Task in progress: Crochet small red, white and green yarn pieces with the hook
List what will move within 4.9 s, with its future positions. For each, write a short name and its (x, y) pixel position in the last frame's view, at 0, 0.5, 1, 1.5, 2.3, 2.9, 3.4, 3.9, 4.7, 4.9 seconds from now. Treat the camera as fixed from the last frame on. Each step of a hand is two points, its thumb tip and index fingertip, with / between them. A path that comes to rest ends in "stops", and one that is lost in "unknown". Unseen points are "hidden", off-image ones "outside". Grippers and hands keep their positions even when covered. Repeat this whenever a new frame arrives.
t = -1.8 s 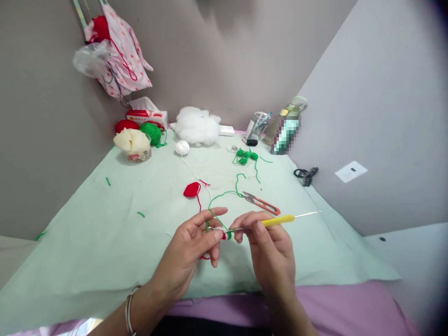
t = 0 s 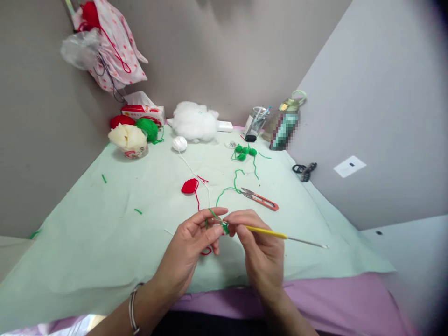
yellow-handled crochet hook: (267, 232) (271, 255) (270, 236) (270, 230) (270, 221) (247, 282) (266, 257) (272, 225) (271, 230) (265, 257)
left hand: (228, 223)/(228, 211) (225, 224)/(223, 208) (230, 224)/(229, 207) (232, 224)/(229, 207) (229, 224)/(230, 211) (232, 226)/(226, 205) (236, 226)/(231, 207) (230, 224)/(230, 210) (230, 224)/(230, 207) (237, 230)/(232, 208)
right hand: (239, 222)/(228, 225) (238, 237)/(224, 233) (239, 225)/(229, 227) (245, 224)/(234, 227) (250, 218)/(240, 221) (231, 242)/(218, 235) (234, 234)/(224, 225) (246, 220)/(237, 220) (248, 226)/(237, 229) (235, 234)/(225, 227)

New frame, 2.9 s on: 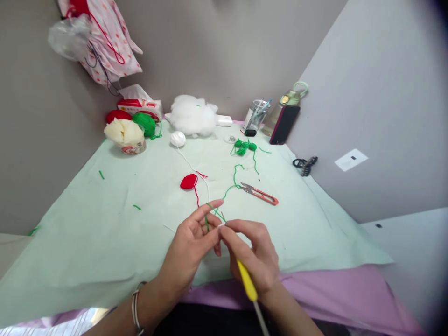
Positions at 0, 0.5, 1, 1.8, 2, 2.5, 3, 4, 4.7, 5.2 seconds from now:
yellow-handled crochet hook: (245, 276) (263, 252) (270, 220) (269, 225) (263, 252) (270, 223) (264, 271) (261, 223) (268, 217) (244, 278)
left hand: (229, 221)/(224, 201) (234, 222)/(229, 203) (228, 219)/(228, 206) (227, 220)/(228, 203) (234, 225)/(230, 203) (228, 221)/(230, 208) (227, 224)/(224, 202) (220, 221)/(222, 205) (226, 223)/(220, 198) (229, 226)/(217, 198)
right hand: (228, 238)/(216, 231) (232, 229)/(221, 221) (244, 215)/(235, 215) (246, 221)/(234, 224) (233, 229)/(222, 222) (243, 217)/(233, 218) (233, 240)/(220, 233) (240, 217)/(230, 219) (246, 215)/(236, 217) (226, 238)/(213, 233)

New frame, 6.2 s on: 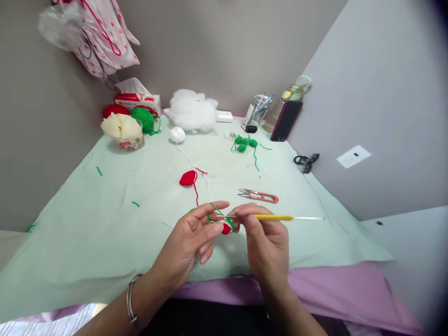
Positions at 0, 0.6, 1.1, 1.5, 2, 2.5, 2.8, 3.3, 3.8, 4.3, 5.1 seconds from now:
yellow-handled crochet hook: (270, 217) (256, 265) (280, 221) (271, 261) (271, 230) (267, 228) (273, 214) (256, 264) (243, 264) (269, 219) (283, 235)
small red, white and green crochet piece: (228, 226) (219, 228) (221, 224) (217, 223) (227, 226) (225, 223) (223, 224) (220, 226) (214, 219) (224, 222) (218, 225)
left hand: (230, 221)/(230, 205) (231, 224)/(223, 197) (225, 218)/(223, 198) (227, 222)/(220, 198) (232, 221)/(227, 199) (230, 220)/(229, 204) (225, 220)/(225, 206) (227, 217)/(228, 202) (230, 219)/(229, 202) (227, 219)/(227, 204) (219, 220)/(222, 204)
right hand: (243, 212)/(234, 213) (232, 234)/(220, 229) (250, 218)/(238, 220) (236, 234)/(220, 229) (237, 221)/(226, 220) (241, 219)/(229, 221) (251, 215)/(238, 217) (235, 228)/(222, 224) (229, 228)/(217, 221) (240, 213)/(232, 215) (243, 226)/(230, 230)

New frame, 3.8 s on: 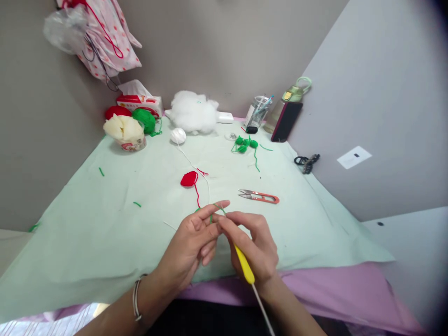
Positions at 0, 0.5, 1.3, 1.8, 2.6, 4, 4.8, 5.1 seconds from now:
yellow-handled crochet hook: (244, 264) (270, 220) (283, 236) (261, 264) (249, 248) (263, 261) (274, 232) (260, 226)
small red, white and green crochet piece: (215, 219) (225, 223) (220, 225) (201, 226) (210, 230) (210, 226) (208, 222) (215, 225)
left hand: (231, 219)/(230, 202) (228, 219)/(229, 204) (220, 220)/(223, 204) (210, 225)/(203, 200) (211, 219)/(218, 205) (213, 218)/(216, 202) (217, 219)/(220, 204) (226, 226)/(222, 204)
right hand: (230, 228)/(218, 221) (241, 214)/(233, 216) (244, 227)/(232, 230) (222, 235)/(203, 237) (223, 226)/(208, 223) (229, 234)/(215, 227) (242, 222)/(231, 220) (231, 218)/(220, 221)

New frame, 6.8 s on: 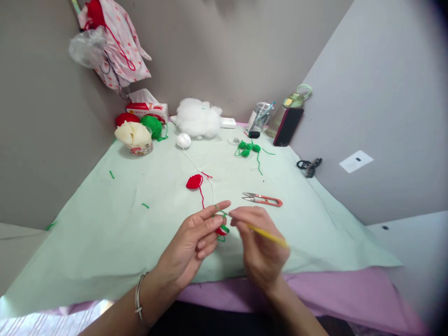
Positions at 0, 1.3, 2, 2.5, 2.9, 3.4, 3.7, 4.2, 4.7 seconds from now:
yellow-handled crochet hook: (269, 236) (289, 219) (275, 267) (262, 271) (272, 271) (272, 239) (272, 233) (262, 221) (255, 215)
small red, white and green crochet piece: (221, 231) (218, 218) (219, 220) (225, 223) (227, 227) (230, 232) (232, 233) (231, 244) (239, 235)
left hand: (227, 216)/(229, 205) (220, 208)/(218, 196) (221, 212)/(215, 202) (222, 215)/(217, 202) (225, 217)/(224, 203) (230, 224)/(229, 210) (232, 227)/(233, 214) (233, 234)/(228, 198) (222, 213)/(218, 191)
right hand: (241, 220)/(231, 214) (264, 213)/(255, 214) (242, 240)/(230, 236) (232, 236)/(225, 229) (237, 236)/(233, 233) (241, 233)/(234, 230) (247, 231)/(238, 230) (247, 229)/(239, 238) (248, 217)/(246, 228)

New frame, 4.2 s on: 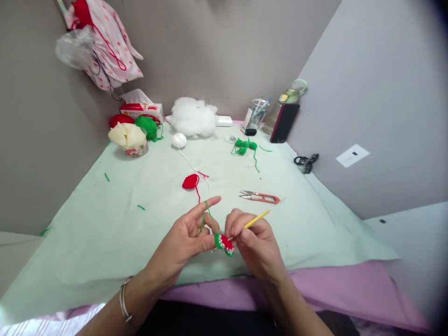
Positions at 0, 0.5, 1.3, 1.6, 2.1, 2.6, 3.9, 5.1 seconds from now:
yellow-handled crochet hook: (255, 220) (249, 214) (258, 207) (259, 208) (271, 221) (271, 212) (277, 229) (268, 218)
small red, white and green crochet piece: (225, 244) (233, 235) (243, 222) (241, 221) (228, 221) (229, 228) (235, 227) (229, 223)
left hand: (227, 234)/(222, 197) (215, 213)/(213, 190) (184, 175)/(199, 212) (214, 221)/(218, 242) (232, 228)/(224, 232) (230, 232)/(218, 238) (237, 224)/(229, 194) (230, 217)/(225, 198)
right hand: (239, 229)/(232, 238) (242, 216)/(240, 227) (254, 208)/(247, 210) (253, 207)/(246, 209) (250, 216)/(243, 216) (259, 213)/(253, 221) (246, 215)/(244, 209) (242, 212)/(236, 210)

